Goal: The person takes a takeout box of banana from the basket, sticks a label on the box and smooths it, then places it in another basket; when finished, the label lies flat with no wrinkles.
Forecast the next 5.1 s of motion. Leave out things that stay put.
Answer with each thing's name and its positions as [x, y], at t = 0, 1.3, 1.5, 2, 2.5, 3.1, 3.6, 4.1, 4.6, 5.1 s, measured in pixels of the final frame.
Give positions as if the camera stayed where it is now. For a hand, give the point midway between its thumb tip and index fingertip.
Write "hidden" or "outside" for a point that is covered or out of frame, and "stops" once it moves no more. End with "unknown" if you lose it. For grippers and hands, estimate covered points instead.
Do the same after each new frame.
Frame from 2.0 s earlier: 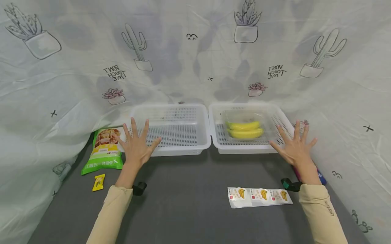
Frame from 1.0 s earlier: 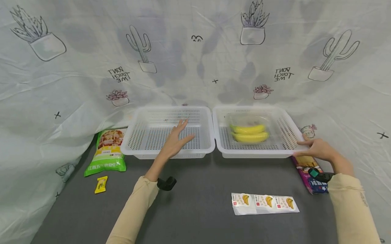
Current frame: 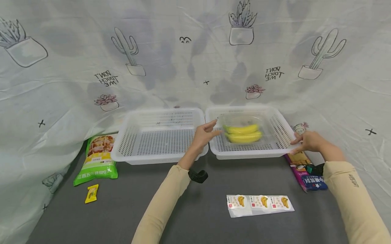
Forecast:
clear plastic box of bananas: [244, 132] [244, 132] [244, 132] [246, 132] [248, 132] [250, 132] [254, 131] [255, 131] [253, 130] [244, 130]
left hand: [217, 125] [234, 127] [234, 128] [232, 131] [237, 130] [240, 132] [241, 133] [238, 133] [233, 135] [222, 137]

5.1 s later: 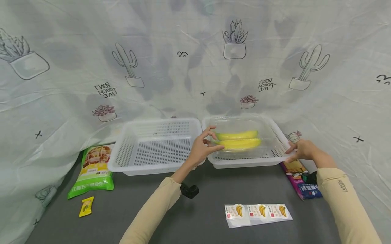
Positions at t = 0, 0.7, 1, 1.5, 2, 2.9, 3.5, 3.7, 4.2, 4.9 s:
clear plastic box of bananas: [239, 138] [229, 142] [230, 152] [232, 169] [229, 183] [198, 198] [173, 202] [168, 204] [162, 205] [161, 199]
left hand: [218, 145] [204, 153] [204, 167] [204, 184] [199, 204] [166, 221] [136, 226] [130, 229] [126, 232] [124, 222]

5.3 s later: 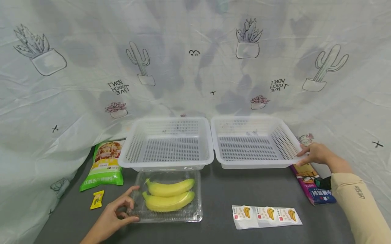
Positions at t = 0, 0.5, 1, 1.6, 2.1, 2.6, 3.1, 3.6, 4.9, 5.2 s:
left hand: [133, 214] [135, 217] [161, 214] [224, 226] [235, 218] [235, 215] [235, 214] [235, 214] [239, 216] [239, 216]
right hand: [297, 163] [296, 160] [290, 166] [269, 195] [262, 206] [253, 208] [248, 211] [247, 212] [244, 216] [242, 222]

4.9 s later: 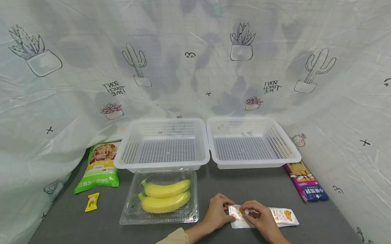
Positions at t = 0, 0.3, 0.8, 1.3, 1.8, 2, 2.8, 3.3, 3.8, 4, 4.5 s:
banana sticker label: [238, 211] [237, 210] [249, 205] [244, 203] [238, 209] [239, 209] [260, 201] [251, 196] [237, 189] [229, 188] [213, 185]
left hand: [235, 215] [235, 215] [234, 216] [235, 205] [233, 208] [233, 209] [225, 198] [153, 192] [138, 206] stops
right hand: [240, 215] [238, 220] [252, 206] [247, 205] [239, 210] [238, 213] [262, 203] [253, 197] [239, 189] [232, 188] [214, 185]

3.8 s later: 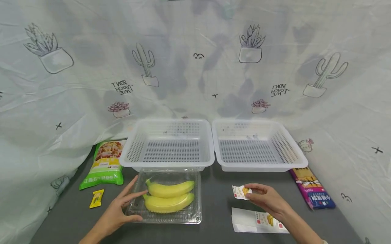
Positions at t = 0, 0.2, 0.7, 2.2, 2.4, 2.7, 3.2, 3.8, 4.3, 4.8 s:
banana sticker label: [241, 192] [234, 191] [217, 187] [177, 187] [172, 186] [169, 188] stops
right hand: [243, 192] [236, 190] [219, 187] [176, 186] [171, 186] [167, 188] [166, 191] [164, 179] [165, 182] [164, 186]

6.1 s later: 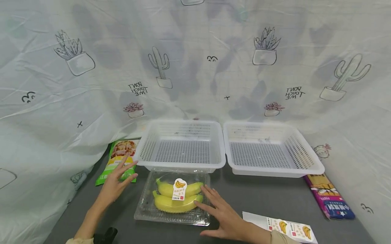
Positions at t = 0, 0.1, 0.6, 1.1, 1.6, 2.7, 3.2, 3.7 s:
clear plastic box of bananas: [176, 196] [176, 196] [176, 196] [178, 197] [186, 199] [188, 186] [186, 171] [183, 157]
banana sticker label: [179, 189] [179, 189] [179, 189] [182, 190] [190, 191] [194, 176] [193, 162] [189, 148]
left hand: [135, 170] [136, 163] [141, 166] stops
right hand: [194, 221] [192, 218] [187, 208] [191, 213] [202, 218] [209, 202] [207, 187] [201, 169]

